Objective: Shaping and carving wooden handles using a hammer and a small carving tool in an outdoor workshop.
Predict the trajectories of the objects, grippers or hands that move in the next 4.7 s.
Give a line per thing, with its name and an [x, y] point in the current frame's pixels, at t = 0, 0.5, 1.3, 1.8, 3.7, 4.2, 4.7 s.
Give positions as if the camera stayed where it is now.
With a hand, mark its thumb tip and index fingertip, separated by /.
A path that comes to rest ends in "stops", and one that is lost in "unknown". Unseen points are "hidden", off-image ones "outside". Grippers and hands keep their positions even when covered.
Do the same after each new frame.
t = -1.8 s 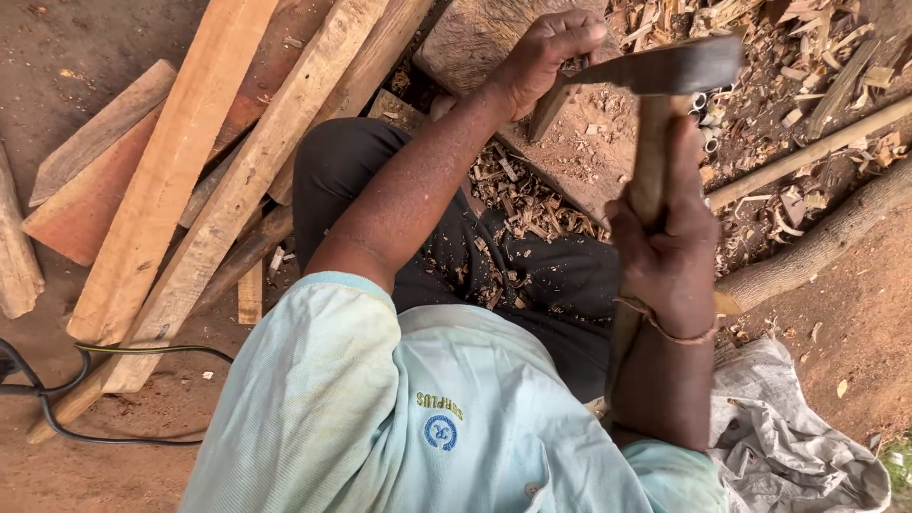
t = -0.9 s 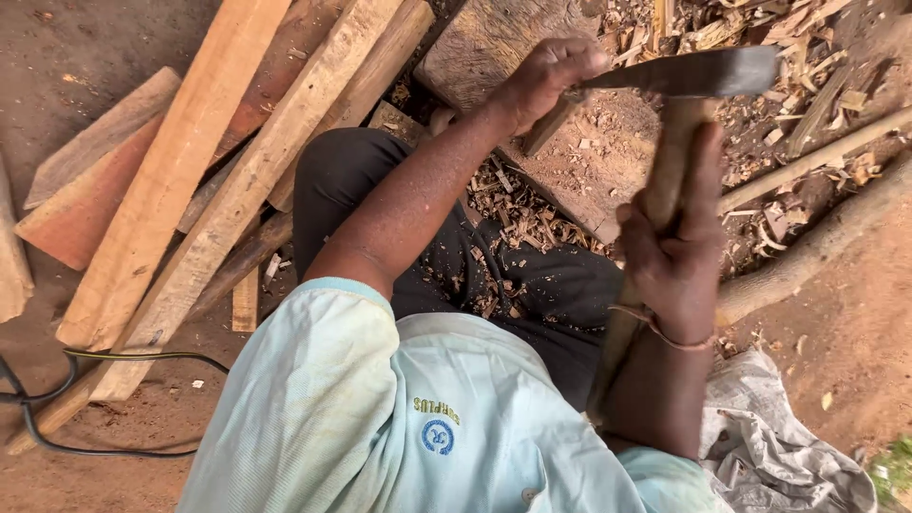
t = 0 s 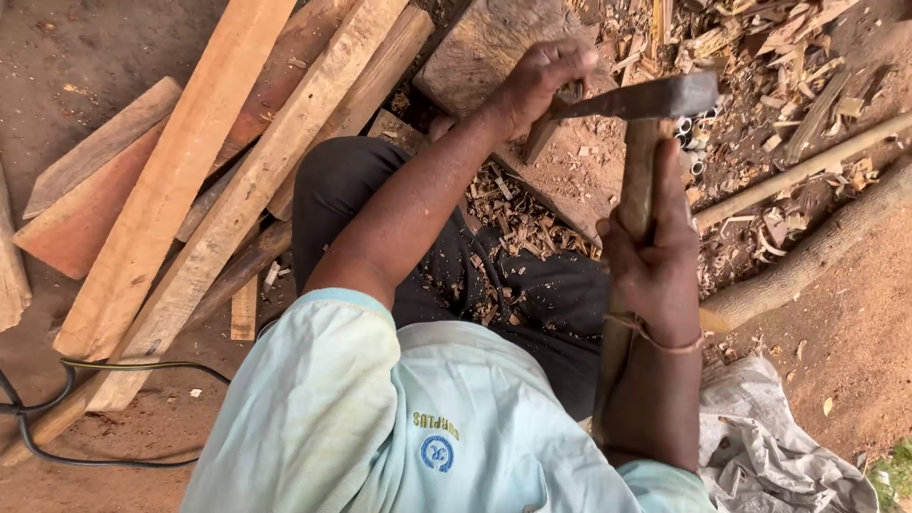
adze hammer with wooden shaft: [641, 154] [651, 165] [660, 184] [623, 181] [584, 190] [587, 189] [610, 201]
left hand: [596, 67]/[593, 83] [597, 63]/[589, 87] [595, 64]/[588, 88] [587, 62]/[584, 80] [574, 54]/[585, 78] [590, 73]/[588, 63] [593, 70]/[589, 69]
right hand: [618, 226]/[679, 151] [634, 229]/[708, 158] [621, 242]/[691, 182] [602, 243]/[668, 172] [578, 246]/[604, 172] [585, 249]/[610, 178] [601, 253]/[636, 192]

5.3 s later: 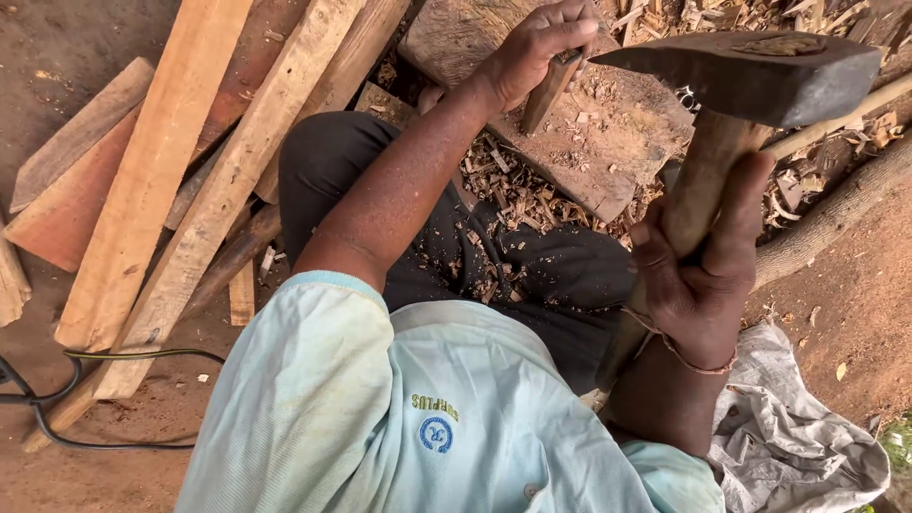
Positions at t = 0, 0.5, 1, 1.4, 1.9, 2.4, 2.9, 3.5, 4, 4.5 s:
adze hammer with wooden shaft: [711, 164] [705, 164] [662, 140] [743, 162] [672, 149] [625, 142] [606, 149] [621, 139] [629, 138] [626, 145]
left hand: [591, 32]/[585, 47] [590, 42]/[577, 59] [593, 44]/[576, 61] [590, 44]/[576, 64] [590, 45]/[573, 59] [592, 40]/[576, 58] [590, 38]/[580, 52] [594, 34]/[590, 44] [581, 33]/[586, 33] [578, 36]/[576, 50]
right hand: [642, 235]/[754, 180] [646, 232]/[756, 159] [628, 216]/[714, 156] [661, 231]/[779, 177] [631, 220]/[704, 164] [601, 215]/[668, 153] [620, 224]/[707, 164] [591, 213]/[639, 138] [604, 218]/[657, 138] [597, 221]/[650, 148]

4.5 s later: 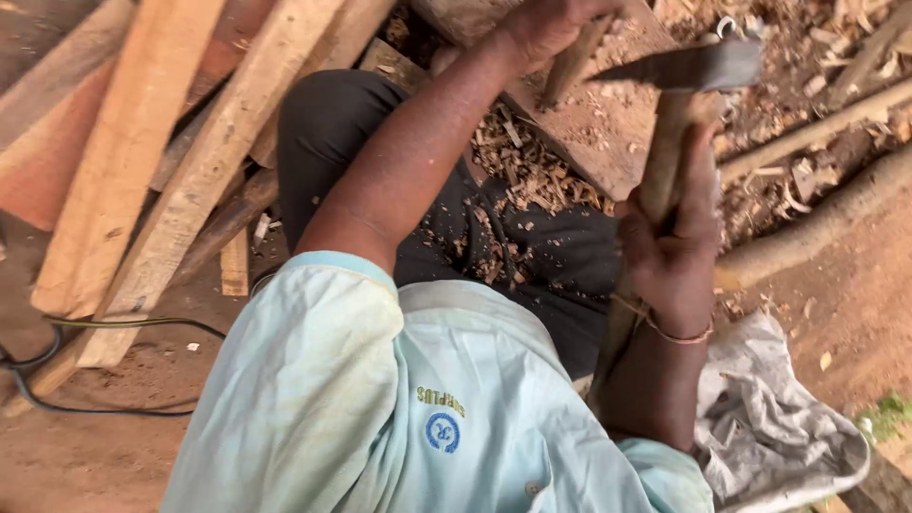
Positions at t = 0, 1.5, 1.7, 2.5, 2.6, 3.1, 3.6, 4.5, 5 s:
adze hammer with wooden shaft: [670, 133] [701, 155] [648, 154] [637, 150] [683, 170] [642, 178] [655, 161] [753, 182] [738, 170]
short wooden handle blank: [573, 60] hidden [558, 88] [562, 83] [572, 85] [565, 81] [587, 75] [575, 67] [575, 75]
right hand: [627, 212]/[699, 138] [642, 225]/[728, 153] [615, 218]/[678, 152] [615, 217]/[673, 143] [631, 230]/[710, 170] [616, 227]/[671, 164] [609, 228]/[665, 165] [660, 234]/[802, 172] [655, 221]/[794, 163]

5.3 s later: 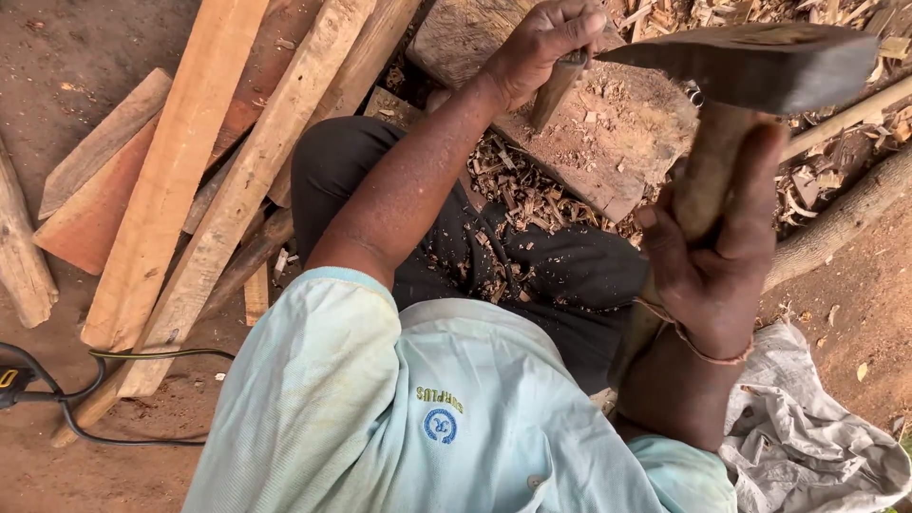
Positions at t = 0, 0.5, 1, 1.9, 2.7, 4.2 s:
adze hammer with wooden shaft: [712, 157] [747, 169] [735, 174] [735, 172] [633, 144] [605, 168]
left hand: [596, 28]/[586, 52] [593, 35]/[583, 61] [593, 30]/[587, 47] [585, 32]/[585, 48] [577, 20]/[579, 44] outside/[589, 30]
right hand: [638, 218]/[743, 156] [651, 223]/[769, 162] [642, 221]/[761, 155] [658, 226]/[783, 146] [612, 206]/[668, 138] [587, 223]/[632, 154]

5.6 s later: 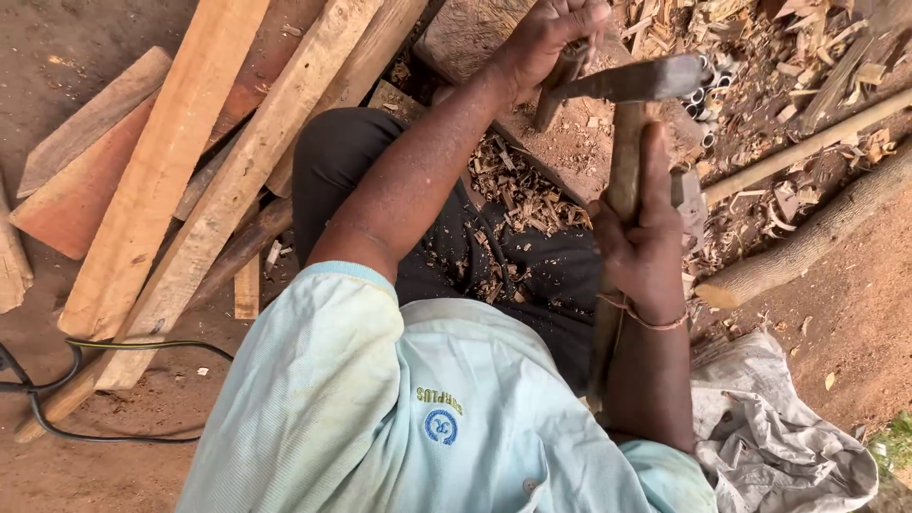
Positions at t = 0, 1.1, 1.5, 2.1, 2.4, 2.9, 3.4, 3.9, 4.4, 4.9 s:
adze hammer with wooden shaft: [627, 140] [656, 141] [585, 163] [643, 147] [582, 159] [593, 160] [631, 155] [664, 160] [656, 167] [642, 156]
short wooden handle blank: [560, 84] [562, 82] [556, 80] [556, 69] [553, 75] [550, 86] [555, 76] [546, 78] [541, 77] [555, 84]
left hand: [607, 22]/[594, 39] [590, 20]/[592, 36] [588, 17]/[585, 44] [571, 14]/[579, 36] [573, 16]/[576, 35] [587, 29]/[584, 30] [580, 10]/[588, 34] [568, 13]/[579, 36] [561, 12]/[575, 38] unknown
right hand: [617, 210]/[692, 133] [625, 212]/[686, 146] [589, 211]/[628, 135] [612, 221]/[670, 145] [583, 213]/[619, 138] [598, 217]/[651, 145] [603, 217]/[658, 152] [623, 224]/[688, 162] [617, 222]/[685, 155] [610, 214]/[672, 149]

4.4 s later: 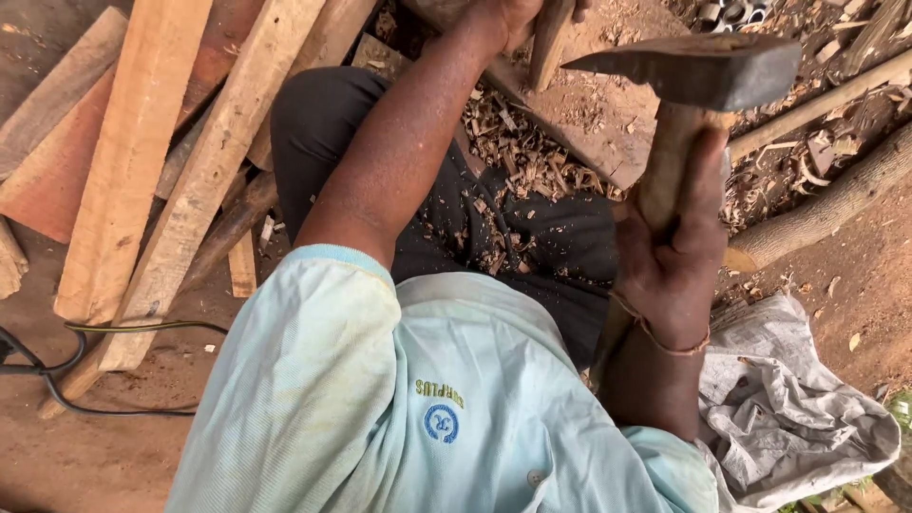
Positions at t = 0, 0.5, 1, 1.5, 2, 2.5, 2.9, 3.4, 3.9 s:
adze hammer with wooden shaft: [673, 147] [658, 133] [621, 138] [651, 144] [665, 169] [664, 172] [679, 172] [652, 175] [677, 181]
short wooden handle blank: [550, 41] [565, 50] [582, 59] [586, 55] outside [618, 145] [702, 141] [675, 142] [713, 149]
right hand: [628, 205]/[706, 135] [621, 196]/[691, 127] [613, 204]/[672, 131] [618, 195]/[690, 130] [644, 179]/[700, 136] [661, 187]/[701, 125] [674, 175]/[702, 122] [658, 173]/[681, 124] [687, 181]/[697, 156]

